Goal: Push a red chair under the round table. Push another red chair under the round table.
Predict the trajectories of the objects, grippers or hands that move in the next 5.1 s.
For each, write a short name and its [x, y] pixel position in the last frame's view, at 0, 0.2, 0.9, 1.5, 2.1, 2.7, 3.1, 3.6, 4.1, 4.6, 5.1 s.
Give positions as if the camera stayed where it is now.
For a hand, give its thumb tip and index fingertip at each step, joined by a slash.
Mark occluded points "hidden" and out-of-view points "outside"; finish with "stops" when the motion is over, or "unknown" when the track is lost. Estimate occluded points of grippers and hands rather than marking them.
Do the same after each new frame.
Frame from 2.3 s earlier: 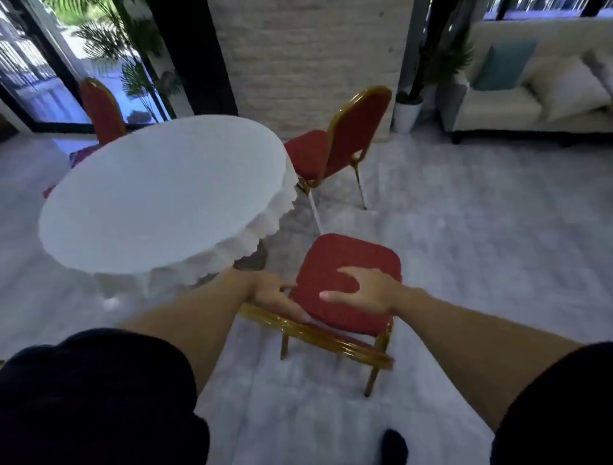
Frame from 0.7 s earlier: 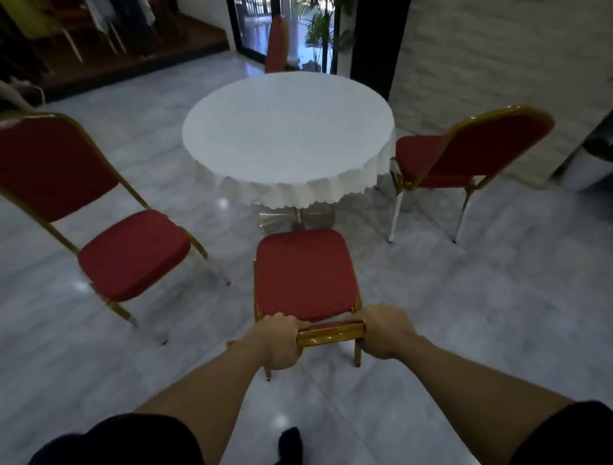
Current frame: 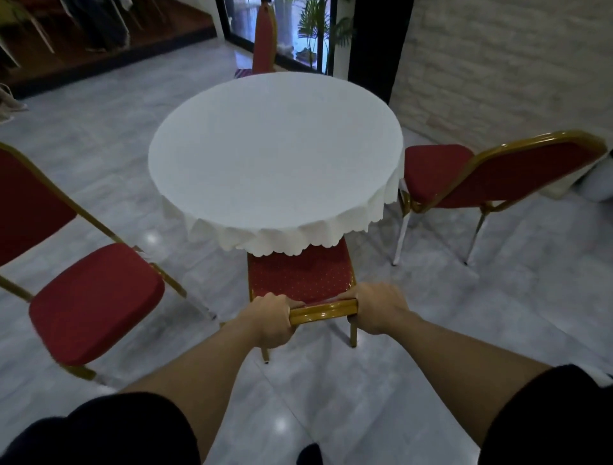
red chair with gold legs: [302, 288] [302, 284] [349, 268] stops
red chair with white-wrapped legs: [469, 182] [469, 182] [469, 182] [469, 182] [470, 172] [455, 182] [452, 182] [445, 181] [435, 180] [431, 181] [416, 181]
left hand: [296, 321]/[301, 327] [292, 315]/[310, 315] [452, 192]/[425, 175] [605, 147]/[562, 139] [590, 143]/[557, 123] [550, 151]/[543, 150] [554, 146]/[551, 151] [581, 138]/[573, 142] [580, 125]/[571, 129] [584, 104]/[571, 107] [556, 92]/[548, 94]
right hand: [350, 312]/[334, 306] [349, 302]/[331, 297] [460, 213]/[463, 199] [594, 152]/[603, 135] outside [577, 159]/[556, 142] [575, 151]/[559, 154] [591, 136]/[571, 141] [578, 120]/[567, 126] [565, 98]/[572, 99] [536, 85]/[534, 93]

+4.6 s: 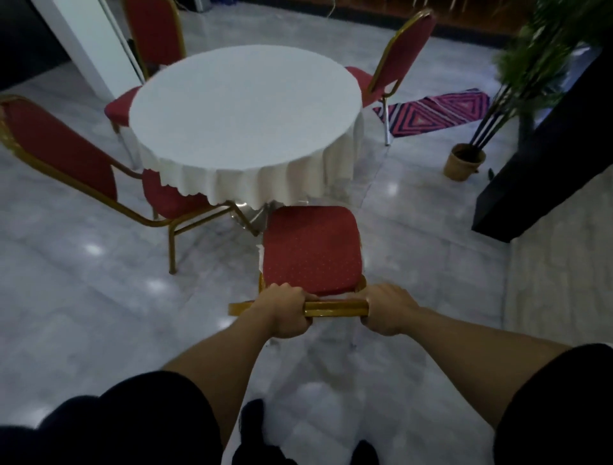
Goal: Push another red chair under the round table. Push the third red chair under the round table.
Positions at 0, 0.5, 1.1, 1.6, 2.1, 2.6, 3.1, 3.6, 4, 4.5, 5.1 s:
red chair with white-wrapped legs: [310, 266] [311, 251] [315, 226] [319, 218] [345, 206] stops
red chair with white-wrapped legs: [385, 79] [385, 79] [385, 79] [385, 79] [385, 79] [385, 79] [385, 79] [385, 79] [385, 79] [386, 52] [373, 67]
left hand: [309, 317]/[321, 313] [339, 281]/[350, 280] [356, 206]/[360, 201] [381, 190]/[370, 188] [420, 97]/[399, 106] [447, 53]/[422, 58] [458, 24]/[434, 33] [467, 11]/[445, 22] outside/[435, 10] [428, 22]/[410, 17] [412, 30]/[408, 36]
right hand: [365, 316]/[351, 318] [383, 269]/[361, 269] [386, 197]/[372, 201] [391, 188]/[380, 186] [426, 106]/[418, 108] [458, 54]/[457, 49] [467, 27]/[467, 24] [483, 7]/[480, 3] [469, 2]/outside [438, 12]/outside [425, 24]/[419, 30]

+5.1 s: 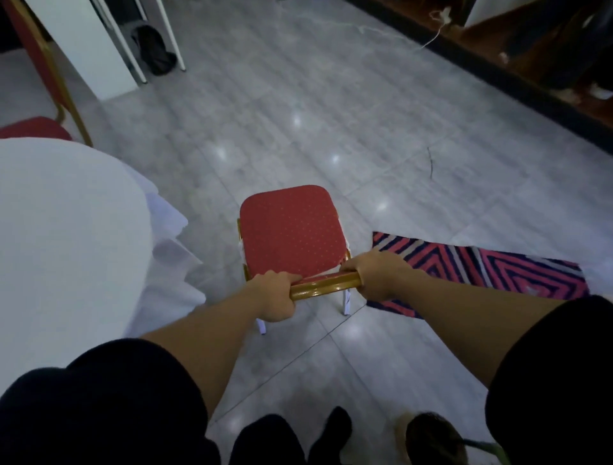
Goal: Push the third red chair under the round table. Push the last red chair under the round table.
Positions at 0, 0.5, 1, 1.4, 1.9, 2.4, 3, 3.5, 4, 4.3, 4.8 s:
red chair with white-wrapped legs: [295, 249] [286, 216] [262, 212] [256, 229] [258, 254] [256, 265] [222, 274] [214, 282] [214, 270] stops
left hand: [288, 305]/[301, 291] [298, 236]/[303, 231] [299, 211]/[301, 207] [330, 212]/[330, 212] [364, 212]/[358, 219] [370, 203]/[348, 202] [293, 201]/[283, 204] [266, 207]/[261, 202] [237, 126]/[209, 159] [206, 81]/[173, 97] [182, 15]/[151, 26]
right hand: [360, 279]/[344, 279] [360, 212]/[342, 222] [345, 174]/[327, 186] [350, 165]/[339, 181] [357, 165]/[346, 183] [349, 153]/[340, 171] [272, 154]/[266, 175] [244, 158]/[243, 177] [246, 139]/[213, 144] [208, 78]/[184, 73] [189, 8]/[169, 1]

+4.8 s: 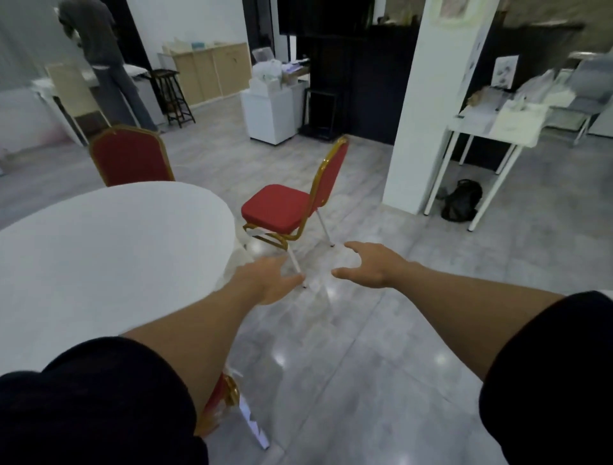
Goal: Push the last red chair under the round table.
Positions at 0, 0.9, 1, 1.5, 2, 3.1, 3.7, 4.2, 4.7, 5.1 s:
red chair with white-wrapped legs: [295, 206] [295, 206] [295, 206] [295, 206] [295, 206] [291, 201] [286, 203] [298, 215] [285, 222] [269, 231]
left hand: [305, 274]/[285, 253] [351, 170]/[331, 174] [353, 164]/[334, 168] [356, 142]/[338, 147] [348, 142]/[330, 137] [333, 154]/[327, 156] [338, 145]/[334, 151] [350, 145]/[345, 149] [335, 152]/[333, 148] [312, 160]/[310, 152]
right hand: [331, 271]/[345, 241] [368, 176]/[378, 162] [369, 170]/[377, 156] [369, 148]/[369, 133] [350, 142]/[347, 127] [336, 146]/[332, 152] [330, 138]/[333, 142] [332, 138]/[339, 135] [315, 143]/[319, 148] [293, 151]/[296, 157]

